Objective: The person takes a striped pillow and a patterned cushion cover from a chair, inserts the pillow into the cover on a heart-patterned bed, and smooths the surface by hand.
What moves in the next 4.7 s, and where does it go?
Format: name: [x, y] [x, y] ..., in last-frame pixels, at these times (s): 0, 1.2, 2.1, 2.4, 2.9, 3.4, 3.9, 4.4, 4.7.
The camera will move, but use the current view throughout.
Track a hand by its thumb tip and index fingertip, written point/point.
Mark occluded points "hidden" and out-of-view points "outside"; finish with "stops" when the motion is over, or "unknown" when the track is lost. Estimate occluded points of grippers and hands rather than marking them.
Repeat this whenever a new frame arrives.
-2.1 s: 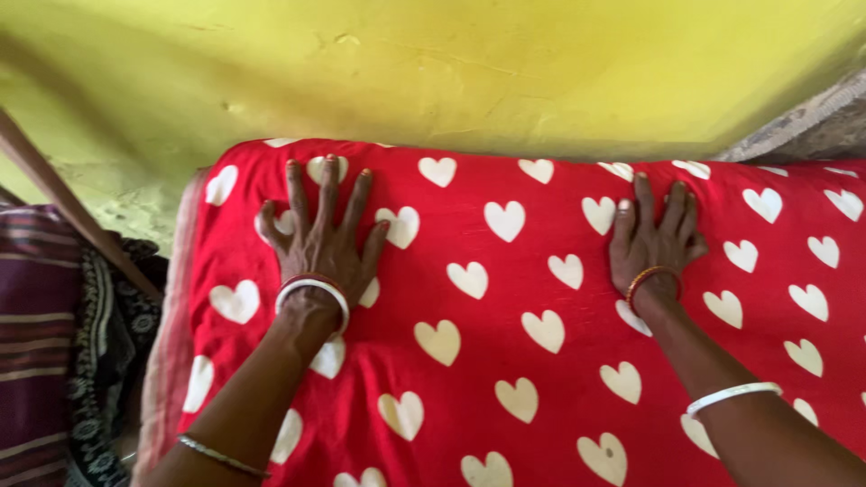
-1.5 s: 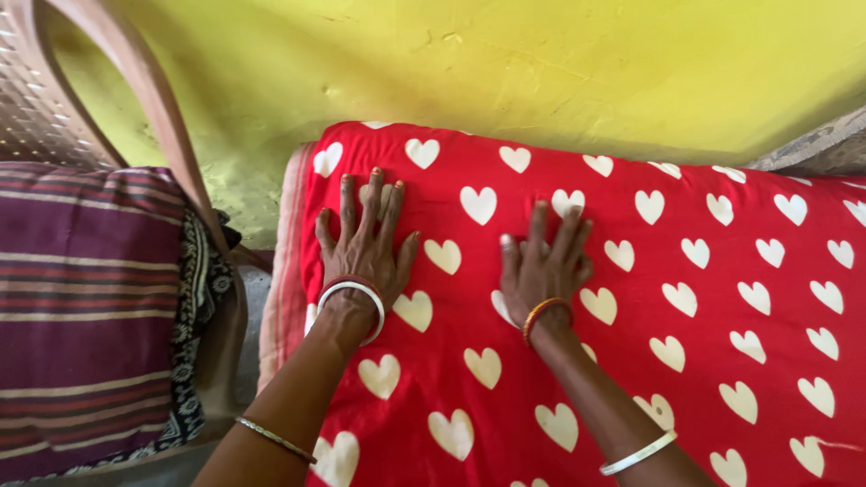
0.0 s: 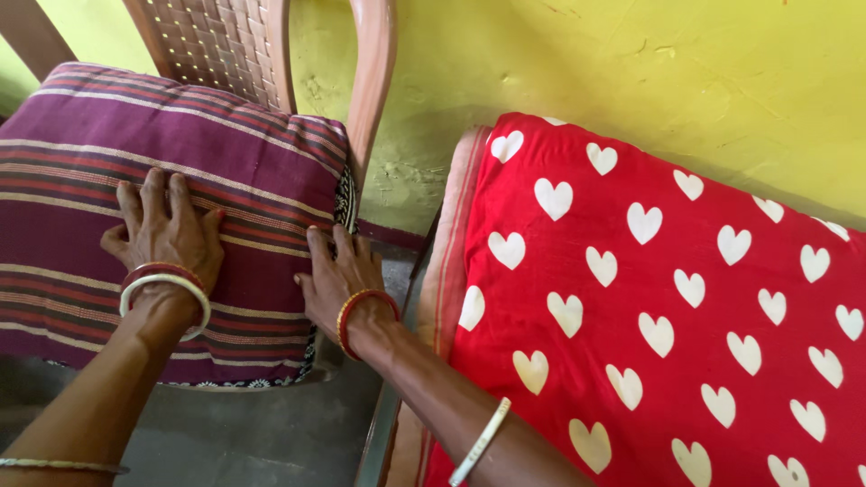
purple striped pillow: [169, 216] [333, 326] outside outside [853, 436] outside outside outside outside
left hand: [216, 213]/[175, 174] [372, 164]/[355, 179] outside outside outside outside/[854, 327] outside outside outside
right hand: [301, 278]/[317, 227] [559, 181]/[553, 180] outside outside outside outside outside outside outside

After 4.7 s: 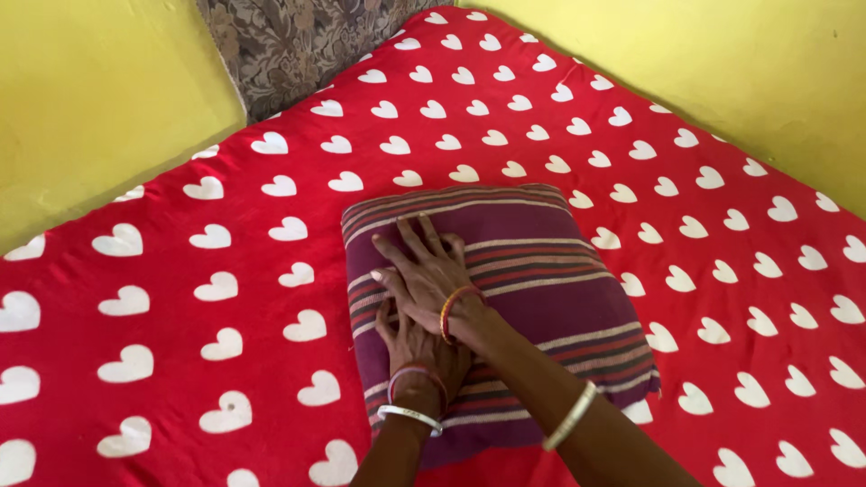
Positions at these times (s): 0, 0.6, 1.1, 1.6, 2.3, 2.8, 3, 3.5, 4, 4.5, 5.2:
left hand: [469, 334]/[450, 293] [477, 313]/[452, 267] [470, 318]/[462, 278] [387, 286]/[345, 267] [385, 287]/[347, 263] [403, 272]/[362, 243] [461, 307]/[442, 259] [458, 316]/[442, 268] [566, 272]/[545, 229] [432, 304]/[399, 263] [428, 345]/[402, 298]
right hand: [386, 270]/[385, 234] [564, 271]/[581, 247] [567, 273]/[575, 255] [407, 245]/[425, 206] [481, 315]/[504, 279] [610, 318]/[623, 296] [558, 261]/[571, 242] [528, 229]/[545, 210] [546, 269]/[563, 236] [553, 256]/[561, 238] [574, 320]/[571, 286]

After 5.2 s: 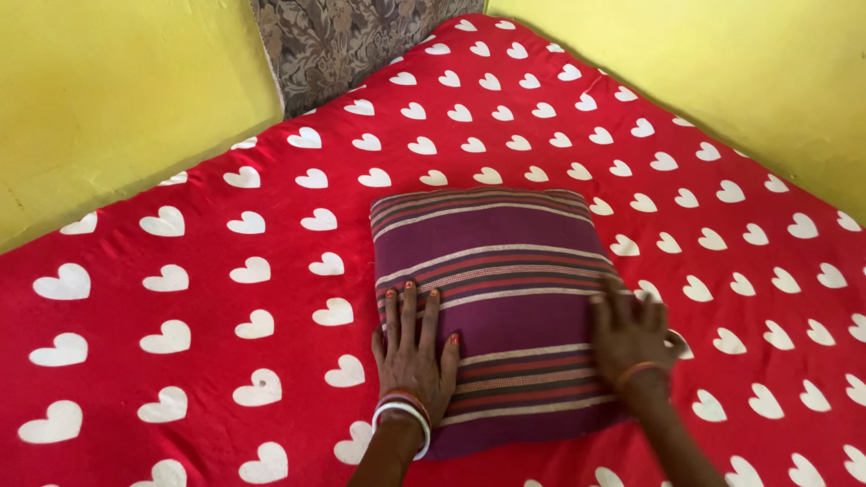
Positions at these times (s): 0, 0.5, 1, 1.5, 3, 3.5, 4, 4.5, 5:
left hand: [454, 337]/[430, 290] [447, 340]/[426, 288] [446, 336]/[427, 287] [504, 301]/[473, 256] [385, 419]/[366, 367] [95, 451]/[56, 429] outside outside outside
right hand: [597, 321]/[593, 287] [409, 237]/[412, 209] [513, 324]/[523, 282] [592, 307]/[605, 280] [539, 317]/[558, 288] [369, 360]/[395, 317] outside outside outside

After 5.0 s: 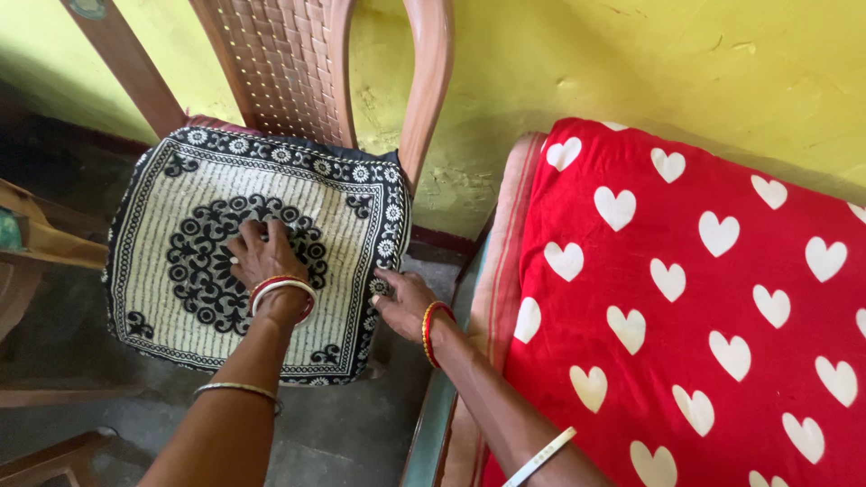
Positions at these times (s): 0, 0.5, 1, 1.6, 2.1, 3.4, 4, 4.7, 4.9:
black and white patterned cushion cover: [250, 257] [275, 239] [727, 169] outside outside outside stops
left hand: [280, 266]/[281, 234] [309, 177]/[298, 165] [754, 60]/[794, 38] outside outside outside outside outside outside
right hand: [383, 302]/[381, 281] [412, 196]/[418, 193] outside outside outside outside outside outside outside

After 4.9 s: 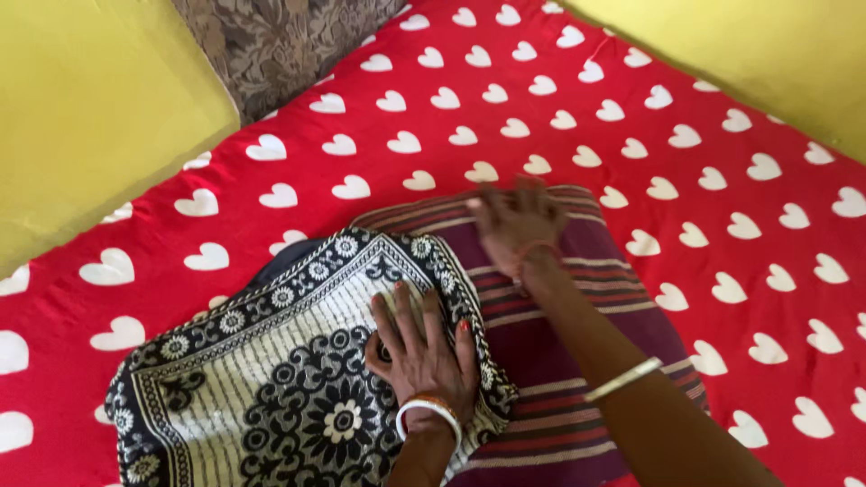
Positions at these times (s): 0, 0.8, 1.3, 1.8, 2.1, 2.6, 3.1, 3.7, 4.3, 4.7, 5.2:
black and white patterned cushion cover: [318, 392] [349, 401] [443, 329] [513, 282] [498, 236] [467, 325] [414, 327] [437, 319] [498, 227] [528, 193] [482, 296]
left hand: [459, 327]/[425, 292] [545, 369]/[511, 309] [514, 179]/[506, 219] [508, 73]/[544, 109] outside [509, 380]/[505, 338] [530, 266]/[481, 270] [504, 165]/[503, 166] [373, 290]/[360, 194] [389, 242]/[400, 216] [388, 179]/[377, 191]
right hand: [473, 214]/[485, 188] [649, 299]/[681, 298] [660, 289]/[677, 268] [606, 253]/[579, 234] [682, 89]/[598, 147] [666, 195]/[618, 209] [499, 343]/[483, 305] [464, 391]/[448, 331] [655, 119]/[554, 126] [657, 81]/[610, 82] [687, 54]/[638, 75]

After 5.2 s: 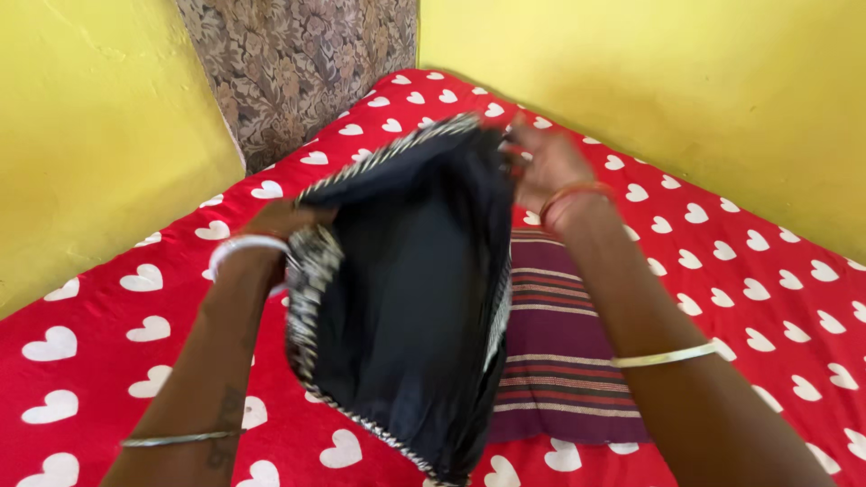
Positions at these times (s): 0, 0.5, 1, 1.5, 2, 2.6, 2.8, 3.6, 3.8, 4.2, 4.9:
purple striped pillow: [562, 338] [562, 338] [562, 338] [544, 314] [587, 304] [576, 320] [575, 335] [527, 313] [523, 321] [515, 338] [502, 329]
black and white patterned cushion cover: [406, 298] [376, 340] [365, 334] [349, 335] [360, 331] [373, 330] [367, 329] [362, 322] [362, 324] [359, 336] [359, 335]
left hand: [330, 213]/[326, 225] [412, 299]/[391, 306] [373, 311]/[360, 313] [365, 291]/[352, 286] [411, 278]/[393, 279] [367, 262]/[363, 273] [388, 254]/[382, 246] [420, 282]/[414, 276] [431, 285]/[422, 274] [444, 289]/[431, 270] [449, 286]/[442, 269]
right hand: [517, 117]/[494, 131] [459, 292]/[468, 281] [447, 293]/[442, 252] [461, 340]/[461, 286] [552, 278]/[555, 262] [560, 315]/[554, 300] [541, 337]/[528, 318] [433, 284]/[442, 265] [438, 293]/[436, 278] [450, 341]/[437, 334] [469, 370]/[470, 346]

